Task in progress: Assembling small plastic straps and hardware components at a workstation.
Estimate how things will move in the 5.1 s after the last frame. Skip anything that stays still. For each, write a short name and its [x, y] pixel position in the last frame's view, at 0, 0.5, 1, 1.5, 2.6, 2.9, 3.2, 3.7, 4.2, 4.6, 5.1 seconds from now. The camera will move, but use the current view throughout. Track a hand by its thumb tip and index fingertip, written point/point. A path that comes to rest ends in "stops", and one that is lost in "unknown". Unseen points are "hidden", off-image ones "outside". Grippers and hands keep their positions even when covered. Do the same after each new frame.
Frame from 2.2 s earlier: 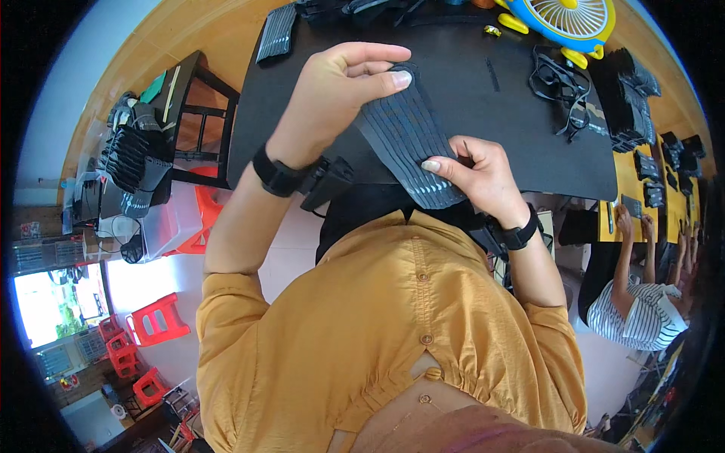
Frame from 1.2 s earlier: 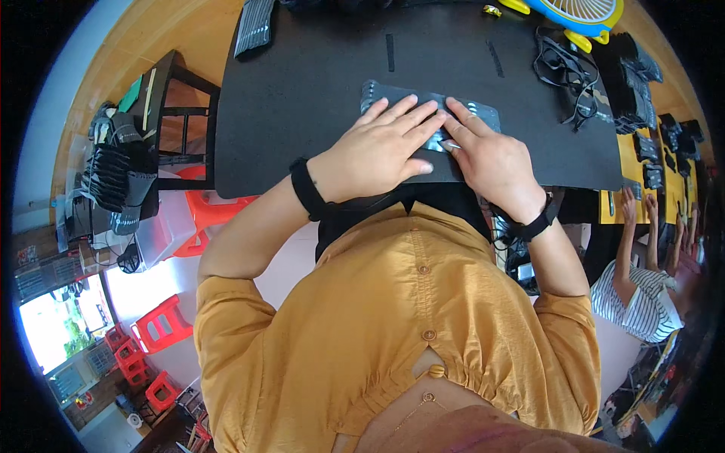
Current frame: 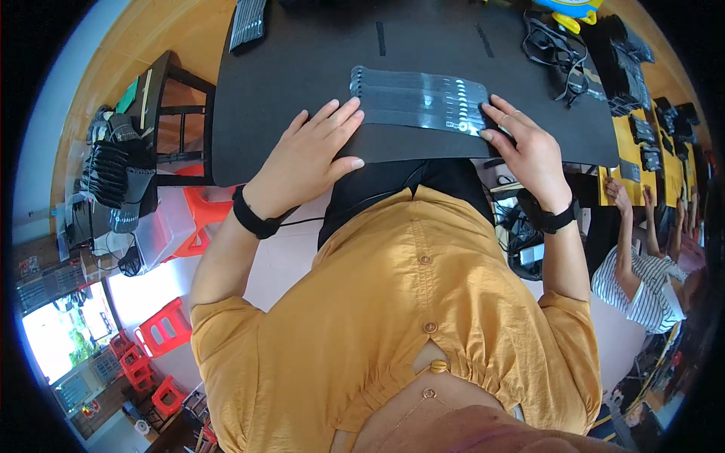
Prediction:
flat sheet of overlapping gray-black straps: [419, 100] [405, 100] [377, 96] [327, 59] [259, 23] [260, 25] [263, 29] [262, 16] [250, 14] stops
left hand: [352, 156]/[358, 113] [335, 132]/[339, 102] [268, 49]/[263, 50] [292, 110]/[301, 121] [251, 17]/[256, 17] [254, 19]/[258, 20] [251, 25]/[243, 28] [269, 25]/[254, 16] [247, 25]/[241, 19] unknown
right hand: [492, 133]/[490, 104] [473, 131]/[466, 88] [439, 132]/[434, 81] [387, 84]/[376, 63] [362, 100]/[353, 90] [362, 103]/[354, 93] [362, 103]/[354, 93] [360, 102]/[354, 93] [358, 100]/[352, 93] [360, 95]/[353, 93] [367, 81]/[363, 81]

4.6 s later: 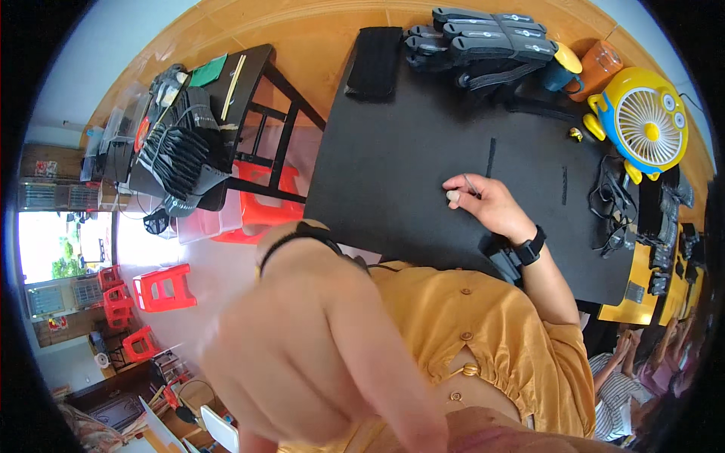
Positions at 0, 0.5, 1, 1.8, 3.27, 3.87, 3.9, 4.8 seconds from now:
flat sheet of overlapping gray-black straps: [375, 61] [375, 61] [375, 61] [368, 61] [372, 56] [355, 30] [353, 27] [473, 159]
narrow stack of gray straps with white logo: [543, 109] [543, 109] [528, 105] [515, 140] [520, 144] [520, 143] [520, 144] [519, 129]
yellow-handled metal pick tool: [470, 186] hidden hidden hidden hidden hidden hidden [511, 210]
left hand: outside/[302, 391] outside/[289, 412] [259, 449]/[275, 403] [354, 76]/[338, 88] [361, 63]/[357, 69] [331, 47]/[351, 48] [326, 47]/[350, 47] [458, 145]/[479, 153]
right hand: [448, 197]/[442, 189] [458, 187]/[453, 181] [531, 115]/[538, 95] [517, 159]/[507, 138] [510, 165]/[507, 141] [510, 164]/[506, 140] [510, 164]/[506, 139] [488, 165]/[484, 156]

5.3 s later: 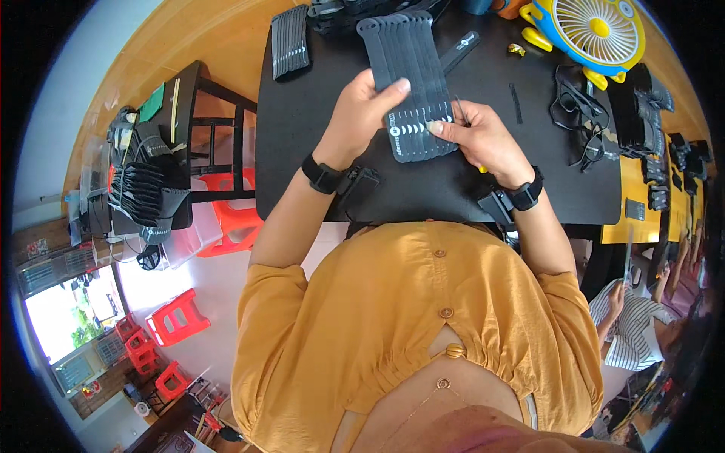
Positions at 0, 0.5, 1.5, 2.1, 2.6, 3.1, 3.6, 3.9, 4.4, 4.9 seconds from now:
flat sheet of overlapping gray-black straps: [410, 86] [458, 114] [427, 102] [455, 107] [456, 100] [483, 131] [503, 116] [503, 124] [489, 107] [484, 100]
narrow stack of gray straps with white logo: [450, 59] [450, 59] [450, 59] [450, 59] [450, 59] [450, 59] [454, 67] [455, 68] [387, 14] [341, 115]
yellow-handled metal pick tool: [480, 165] [496, 166] [509, 179] [499, 169] [491, 162] [542, 191] [557, 177] [557, 185] [552, 164] [553, 150]
left hand: [403, 86]/[408, 80] [439, 108]/[447, 109] [400, 64]/[412, 62] [424, 108]/[417, 106] [425, 98]/[416, 95] [443, 115]/[442, 111] [433, 99]/[418, 74] [443, 88]/[428, 71] [392, 52]/[382, 34] [338, 152]/[320, 142]
right hand: [432, 126]/[435, 130] [468, 121]/[464, 119] [467, 144]/[473, 151] [508, 147]/[510, 119] [482, 163]/[492, 133] [533, 138]/[531, 133] [548, 121]/[546, 120] [548, 130]/[546, 130] [534, 108]/[534, 112] [526, 99]/[527, 100]

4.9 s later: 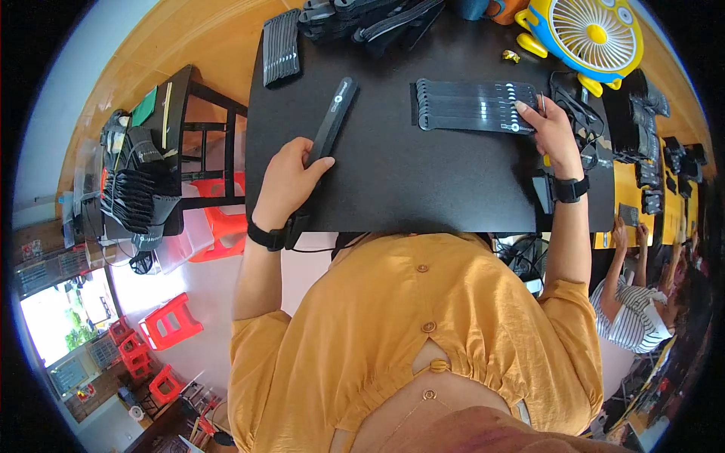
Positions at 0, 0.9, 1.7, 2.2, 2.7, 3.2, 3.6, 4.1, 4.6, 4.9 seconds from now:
flat sheet of overlapping gray-black straps: [476, 106] [444, 133] [426, 193] [426, 183] [418, 200] [420, 206] [428, 215] [420, 220] [404, 208] [413, 206]
yellow-handled metal pick tool: [546, 156] [517, 224] [479, 232] hidden hidden hidden [472, 226] [458, 231] stops
left hand: [328, 160]/[310, 149] [410, 113]/[428, 125] [387, 126]/[409, 138] [409, 163]/[415, 158] [400, 150]/[411, 145] [394, 147]/[405, 145] [419, 156]/[417, 161] [400, 145]/[406, 147] [389, 150]/[397, 148] [377, 143]/[396, 143]
right hand: [519, 105]/[520, 106] [512, 171]/[502, 160] [442, 186]/[447, 192] [442, 195]/[434, 193] [429, 204]/[424, 206] [436, 210]/[426, 209] [446, 175]/[436, 176] [437, 172]/[422, 178] [417, 214]/[411, 215] [428, 209]/[423, 211]

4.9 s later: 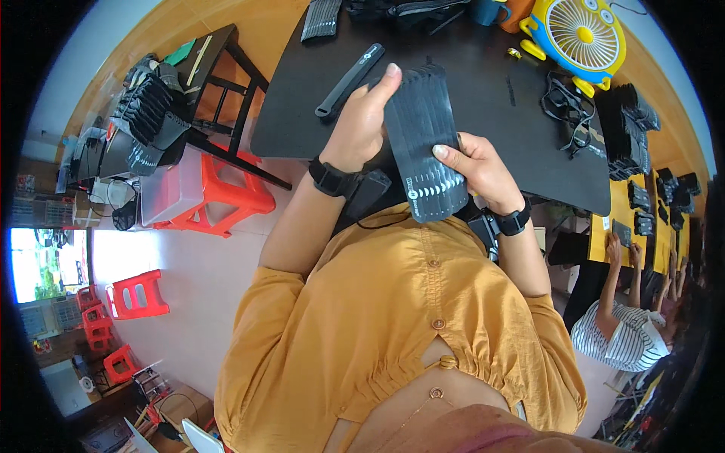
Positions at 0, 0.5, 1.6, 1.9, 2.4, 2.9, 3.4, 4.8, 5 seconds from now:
flat sheet of overlapping gray-black straps: [424, 143] [421, 126] [396, 103] [398, 96] [312, 19] [318, 21] [318, 22] [322, 17] [322, 17]
narrow stack of gray straps with white logo: [349, 80] [349, 80] [349, 80] [349, 80] [349, 80] [349, 80] [349, 80] [378, 85] [410, 105]
yellow-handled metal pick tool: [468, 179] [468, 184] [458, 166] [455, 162] [479, 163] stops
left hand: [400, 74]/[415, 82] [407, 118]/[406, 132] [389, 97]/[401, 103] [382, 107]/[385, 102] [304, 24]/[294, 32] [307, 22]/[304, 26] [311, 23]/[309, 27] [369, 114]/[363, 95] [387, 125]/[391, 106]
right hand: [438, 147]/[431, 156] [438, 136]/[433, 144] [416, 128]/[419, 92] [420, 120]/[419, 111] [456, 124]/[447, 121] unknown

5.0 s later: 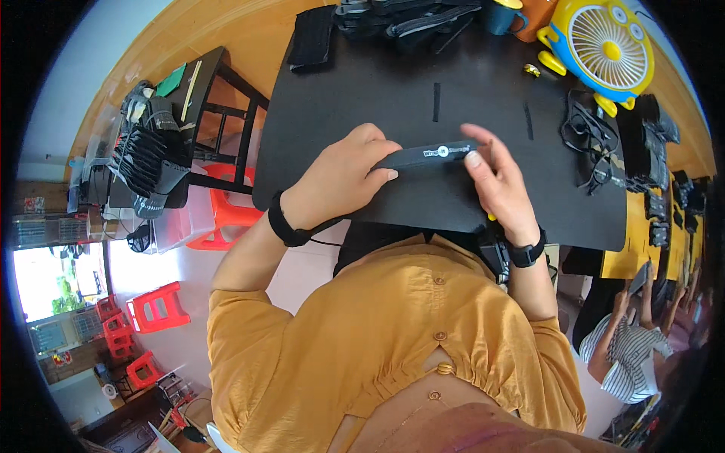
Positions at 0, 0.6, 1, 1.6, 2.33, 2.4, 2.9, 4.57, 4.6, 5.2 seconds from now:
narrow stack of gray straps with white logo: [415, 156] [386, 137] [385, 122] [398, 121] [401, 125] [400, 125] hidden [400, 127] stops
yellow-handled metal pick tool: [491, 212] [466, 223] [476, 235] [540, 115] [525, 98] [527, 92] [526, 99] [540, 124] stops
left hand: [391, 174]/[395, 151] [435, 169]/[441, 163] [416, 157]/[430, 147] [420, 170]/[433, 159] [429, 190]/[439, 175] [429, 190]/[439, 175] unknown
right hand: [468, 155]/[465, 137] [460, 165]/[441, 169] [455, 175]/[441, 174] [564, 58]/[557, 91] [550, 40]/[546, 77] [565, 37]/[555, 73] [544, 41]/[545, 75] [550, 120]/[542, 120] stops

